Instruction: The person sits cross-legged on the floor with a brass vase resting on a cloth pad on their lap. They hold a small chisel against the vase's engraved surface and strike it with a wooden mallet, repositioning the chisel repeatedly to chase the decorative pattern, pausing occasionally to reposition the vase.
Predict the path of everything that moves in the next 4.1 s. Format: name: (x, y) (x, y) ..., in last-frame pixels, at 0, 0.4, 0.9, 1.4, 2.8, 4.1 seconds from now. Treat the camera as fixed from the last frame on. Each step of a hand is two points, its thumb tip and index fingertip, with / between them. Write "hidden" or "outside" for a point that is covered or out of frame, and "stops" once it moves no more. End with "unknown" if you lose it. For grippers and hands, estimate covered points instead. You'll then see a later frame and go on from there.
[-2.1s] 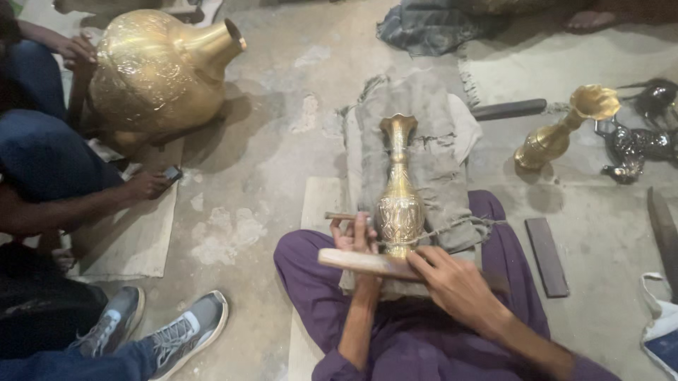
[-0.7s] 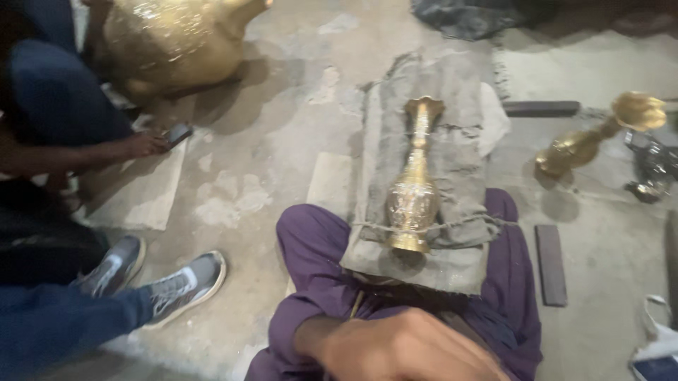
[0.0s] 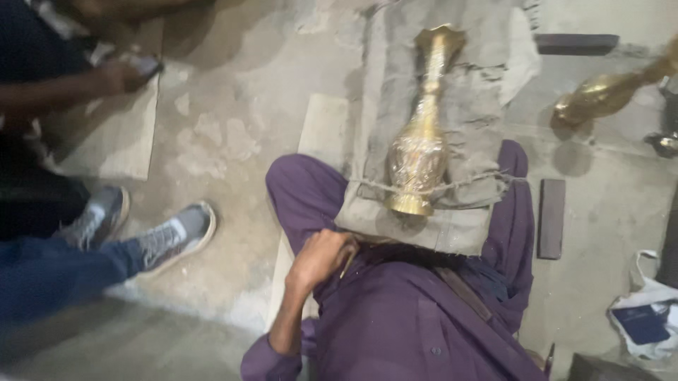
wooden mallet stick: (464, 293) (460, 289) (455, 284) (450, 279) (565, 145) (478, 90)
small metal chisel: hidden hidden hidden (329, 190) (376, 143) (376, 156)
left hand: (353, 245)/(355, 242) (387, 239)/(389, 231) (377, 282)/(375, 273) (334, 199)/(325, 175) (391, 153)/(367, 129) (393, 160)/(371, 146)
right hand: (535, 289)/(541, 278) (555, 286)/(560, 265) (482, 297)/(474, 270) (443, 273)/(455, 271) (563, 216)/(588, 159) (437, 110)/(399, 63)

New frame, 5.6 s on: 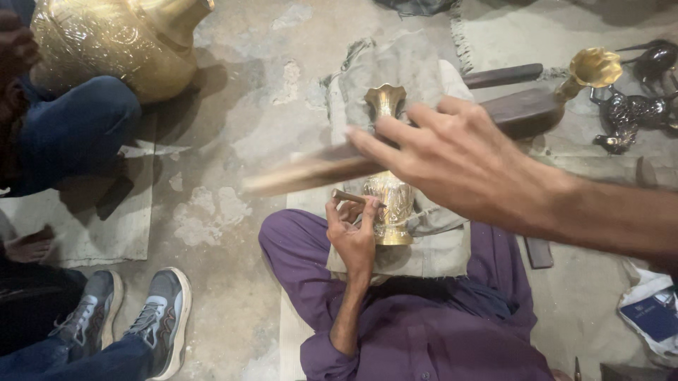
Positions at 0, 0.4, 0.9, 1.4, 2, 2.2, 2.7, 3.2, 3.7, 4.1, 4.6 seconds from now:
wooden mallet stick: (408, 143) (437, 136) (459, 135) (468, 140) (440, 166) (466, 159) (503, 150) (495, 157) (481, 156) (472, 153) (493, 161)
small metal chisel: (357, 199) (360, 200) (362, 202) (363, 203) (369, 197) (371, 195) (375, 189) (378, 189) (378, 189) (378, 191) (379, 196)
left hand: (371, 201)/(352, 192) (372, 203)/(353, 195) (375, 204)/(356, 196) (376, 203)/(359, 196) (379, 203)/(362, 194) (378, 205)/(357, 191) (383, 203)/(371, 176) (384, 200)/(376, 174) (387, 202)/(374, 177) (389, 202)/(373, 178) (390, 204)/(377, 185)
right hand: (402, 158)/(359, 123) (405, 160)/(366, 139) (428, 159)/(379, 144) (440, 156)/(392, 143) (438, 168)/(397, 142) (448, 167)/(408, 147) (493, 155)/(464, 129) (491, 160)/(460, 133) (481, 161)/(452, 138) (479, 154)/(460, 125) (493, 157)/(467, 144)

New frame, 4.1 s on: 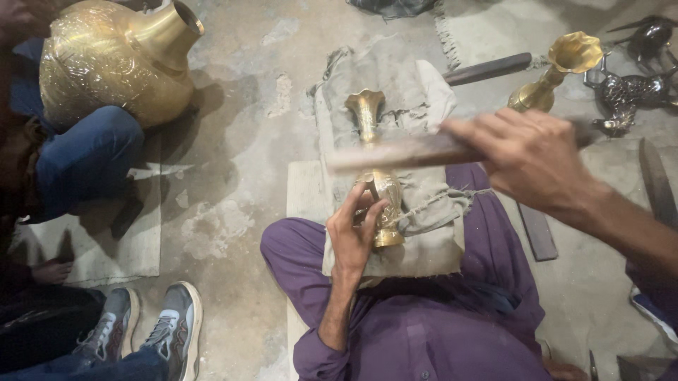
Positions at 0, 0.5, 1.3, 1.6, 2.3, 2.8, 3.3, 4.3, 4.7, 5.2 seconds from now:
wooden mallet stick: (461, 148) (484, 155) (493, 156) (491, 156) (491, 162) (490, 172) (468, 192) (430, 221) (489, 180) (462, 105)
small metal chisel: (374, 194) (376, 198) (380, 199) (383, 200) (384, 203) (385, 206) (327, 221) (345, 180) (371, 159) (380, 160)
left hand: (385, 204)/(368, 181) (387, 205)/(373, 188) (384, 207)/(375, 187) (389, 212)/(380, 188) (391, 212)/(382, 194) (394, 212)/(386, 198) (337, 213)/(328, 210) (359, 182)/(341, 164) (378, 173)/(369, 142) (381, 177)/(375, 144)
right hand: (469, 149)/(446, 122) (484, 151)/(456, 140) (495, 152)/(469, 145) (494, 152)/(470, 143) (496, 156)/(475, 148) (506, 172)/(477, 158) (472, 220)/(466, 189) (420, 242)/(419, 220) (425, 228)/(434, 221) (471, 164)/(482, 128)

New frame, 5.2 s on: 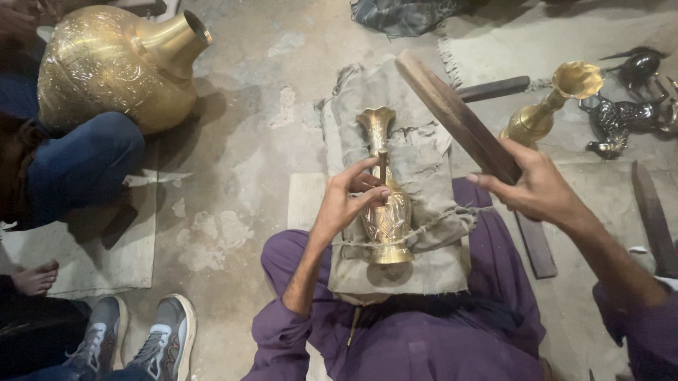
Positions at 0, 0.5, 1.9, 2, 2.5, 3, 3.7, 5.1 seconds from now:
wooden mallet stick: (464, 123) (443, 136) (441, 95) (451, 75) (428, 122) (445, 148) (452, 80) (434, 119)
small metal chisel: (382, 174) (385, 175) (385, 180) (385, 180) (387, 182) (387, 182) (387, 186) (387, 189)
left hand: (383, 191)/(378, 158) (386, 194)/(383, 163) (387, 195)/(383, 162) (387, 195)/(383, 163) (387, 197)/(384, 165) (388, 199)/(385, 169) stops
right hand: (473, 181)/(483, 146) (492, 150)/(456, 116) (476, 148)/(462, 108) (466, 149)/(467, 100) (478, 146)/(457, 122) (486, 152)/(463, 131) (472, 156)/(453, 119) (464, 151)/(451, 126)

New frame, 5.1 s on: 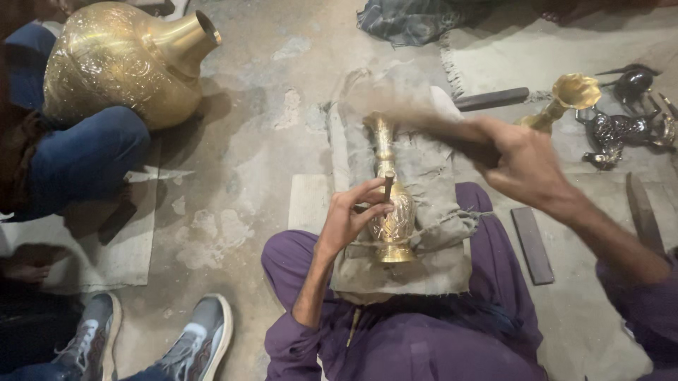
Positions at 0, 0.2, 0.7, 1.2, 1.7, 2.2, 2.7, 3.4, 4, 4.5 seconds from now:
wooden mallet stick: (436, 125) (438, 160) (453, 155) (462, 121) (455, 165) (449, 133) (429, 112) (455, 129) (444, 125) (456, 134)
small metal chisel: (388, 193) (388, 192) (388, 194) (388, 199) (373, 193) (369, 177) (371, 177) (370, 177) (369, 179) (372, 183)
left hand: (387, 207)/(385, 177) (387, 209)/(386, 180) (386, 211)/(388, 182) (386, 211)/(388, 184) (373, 202)/(376, 180) (380, 189)/(367, 165) (382, 192)/(369, 167) (382, 192)/(370, 169) stops
right hand: (465, 158)/(453, 133) (479, 167)/(458, 149) (471, 174)/(449, 141) (482, 171)/(463, 139) (504, 176)/(482, 154) (477, 172)/(468, 124) (472, 138)/(440, 96) (474, 122)/(430, 117) (466, 127)/(430, 109) (476, 136)/(434, 115)

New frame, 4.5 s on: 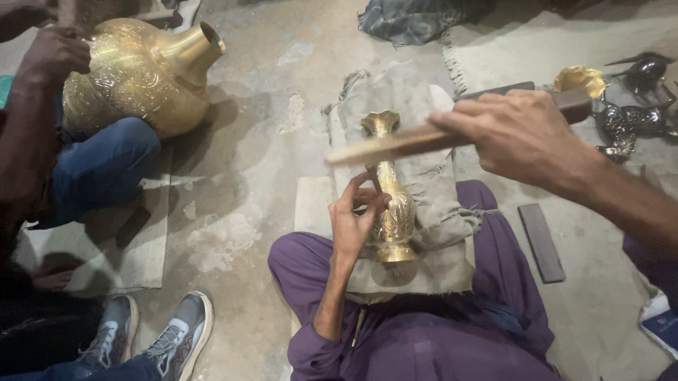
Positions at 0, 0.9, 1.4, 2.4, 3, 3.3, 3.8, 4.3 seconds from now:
wooden mallet stick: (458, 131) (425, 107) (418, 115) (457, 132) (433, 130) (427, 125) (457, 139) (461, 148)
right hand: (479, 133)/(435, 113) (477, 134)/(451, 90) (473, 139)/(436, 110) (481, 130)/(441, 112) (473, 135)/(441, 112) (473, 139)/(442, 115) (479, 136)/(445, 125) (480, 147)/(448, 140)

